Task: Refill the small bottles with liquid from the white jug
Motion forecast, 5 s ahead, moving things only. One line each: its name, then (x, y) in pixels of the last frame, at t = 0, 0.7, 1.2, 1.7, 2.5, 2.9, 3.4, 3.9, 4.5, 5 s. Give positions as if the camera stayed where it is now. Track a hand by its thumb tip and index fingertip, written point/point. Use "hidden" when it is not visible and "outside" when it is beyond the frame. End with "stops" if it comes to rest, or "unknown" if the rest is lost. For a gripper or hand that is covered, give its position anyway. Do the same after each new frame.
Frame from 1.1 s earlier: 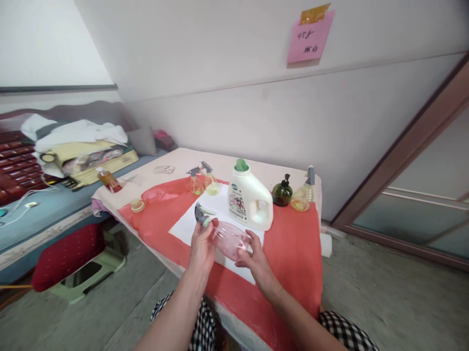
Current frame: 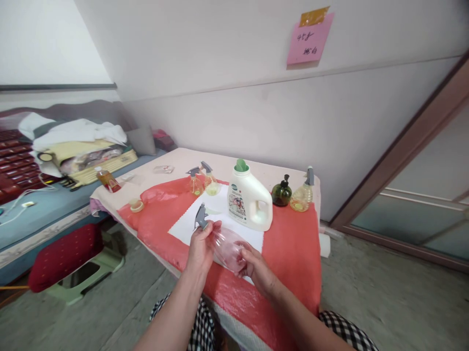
pink spray bottle: (226, 249) (243, 245) (275, 226) (300, 211) (302, 218) stops
yellow ribbed bottle: (212, 187) (212, 187) (212, 187) (212, 187) (212, 187) (212, 187) (212, 187) (216, 188) (253, 255) (248, 248)
gray spray head with pale collar: (207, 168) (207, 168) (207, 168) (207, 168) (207, 168) (207, 168) (207, 168) (209, 171) (225, 223) (218, 223)
left hand: (213, 222)/(212, 222) (249, 248)/(241, 227) (245, 241)/(240, 227) (244, 241)/(241, 230) (237, 239)/(234, 234) (230, 236)/(230, 237) (212, 176)/(207, 176) (215, 174)/(212, 173) (237, 232)/(232, 220) (225, 222)/(228, 226)
right hand: (242, 248)/(235, 244) (241, 262)/(250, 230) unknown

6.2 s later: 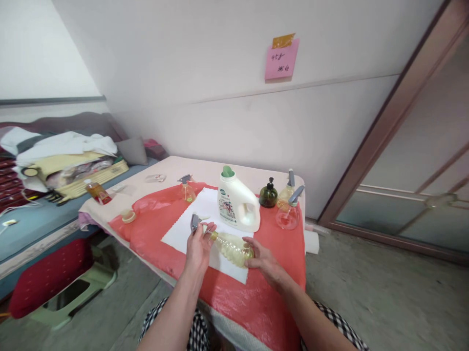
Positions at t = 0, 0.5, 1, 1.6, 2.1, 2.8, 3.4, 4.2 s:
yellow ribbed bottle: (234, 249) (234, 254) (248, 247) (218, 243) stops
gray spray head with pale collar: (196, 223) (197, 220) (159, 233) (165, 234) (168, 231) (170, 232) stops
white jug with green spout: (237, 202) (237, 202) (237, 202) (237, 202) (237, 201) (258, 211) (289, 226) (286, 218)
left hand: (201, 222)/(204, 224) (203, 221)/(207, 222) (163, 226)/(168, 226) (170, 226)/(174, 226) (174, 223)/(177, 224) (175, 225)/(177, 226) (178, 225)/(181, 227) (178, 225)/(181, 227)
right hand: (247, 263)/(243, 239) (241, 275)/(239, 240) (245, 262)/(250, 236) (213, 256)/(222, 232) (227, 213)/(242, 202) unknown

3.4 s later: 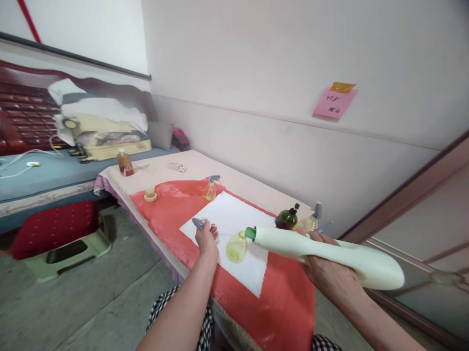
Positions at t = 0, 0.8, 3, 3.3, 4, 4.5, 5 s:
white jug with green spout: (328, 256) (330, 248) (330, 241) stops
right hand: (306, 252)/(296, 230) (307, 243)/(295, 224) (308, 240)/(292, 220) stops

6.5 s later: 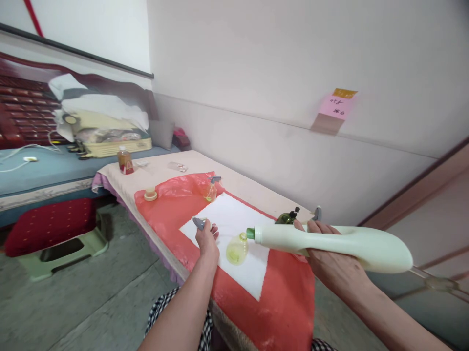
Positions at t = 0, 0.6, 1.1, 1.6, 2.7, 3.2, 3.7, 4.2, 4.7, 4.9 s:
yellow ribbed bottle: (236, 251) (236, 251) (236, 251) (236, 251) (236, 251) (243, 250) (263, 253) (265, 260) (262, 250) (259, 250)
gray spray head with pale collar: (199, 224) (198, 224) (199, 224) (200, 223) (198, 210) (220, 213) (242, 220) (248, 222) (240, 219) (238, 219)
white jug with green spout: (334, 244) (333, 243) (334, 244) (335, 251) (265, 216) stops
left hand: (208, 220)/(208, 222) (208, 219)/(208, 222) (208, 220)/(208, 222) (208, 219)/(208, 221) (206, 211)/(206, 215) (229, 216)/(229, 217) (250, 225)/(249, 228) (255, 228)/(253, 230) (248, 224)/(244, 225) (247, 224)/(243, 224)
right hand: (311, 243)/(295, 222) (310, 242)/(294, 221) (309, 242)/(295, 221) (309, 248)/(299, 228) (259, 237)/(269, 230) (239, 259)/(248, 239) (259, 264)/(267, 246) (273, 255)/(265, 252) (274, 250)/(264, 249) (273, 248)/(258, 249)

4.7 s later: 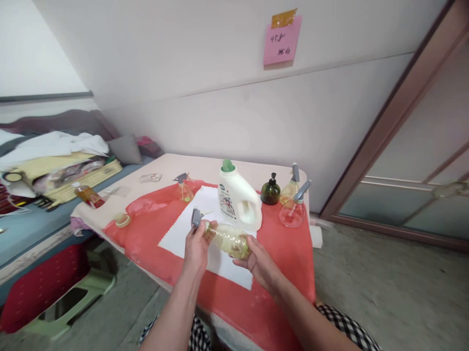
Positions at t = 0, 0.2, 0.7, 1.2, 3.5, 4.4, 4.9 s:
yellow ribbed bottle: (231, 242) (228, 243) (226, 240) (225, 244) (268, 199) (267, 204) (267, 204)
gray spray head with pale collar: (196, 219) (195, 220) (192, 221) (194, 221) (269, 180) stops
left hand: (205, 221)/(206, 223) (204, 222)/(205, 222) (201, 221)/(201, 221) (201, 221)/(203, 222) (227, 231)/(228, 232) (215, 233)/(217, 237) (185, 178)/(181, 178)
right hand: (245, 237)/(239, 237) (245, 234)/(234, 239) (237, 243)/(236, 233) (238, 244)/(232, 241) (263, 202)/(271, 193) (247, 257)/(243, 258) unknown

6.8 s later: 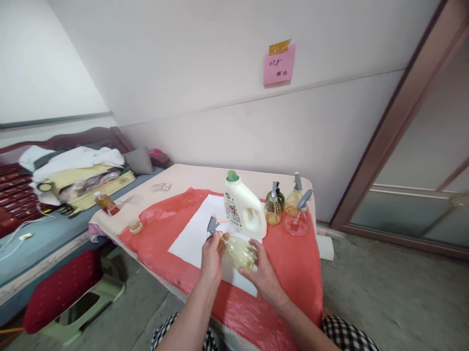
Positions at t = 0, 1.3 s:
gray spray head with orange collar: (213, 226) (171, 239)
left hand: (218, 230)/(222, 234) (174, 233)/(177, 235)
right hand: (245, 263)/(251, 242) (225, 268)/(234, 247)

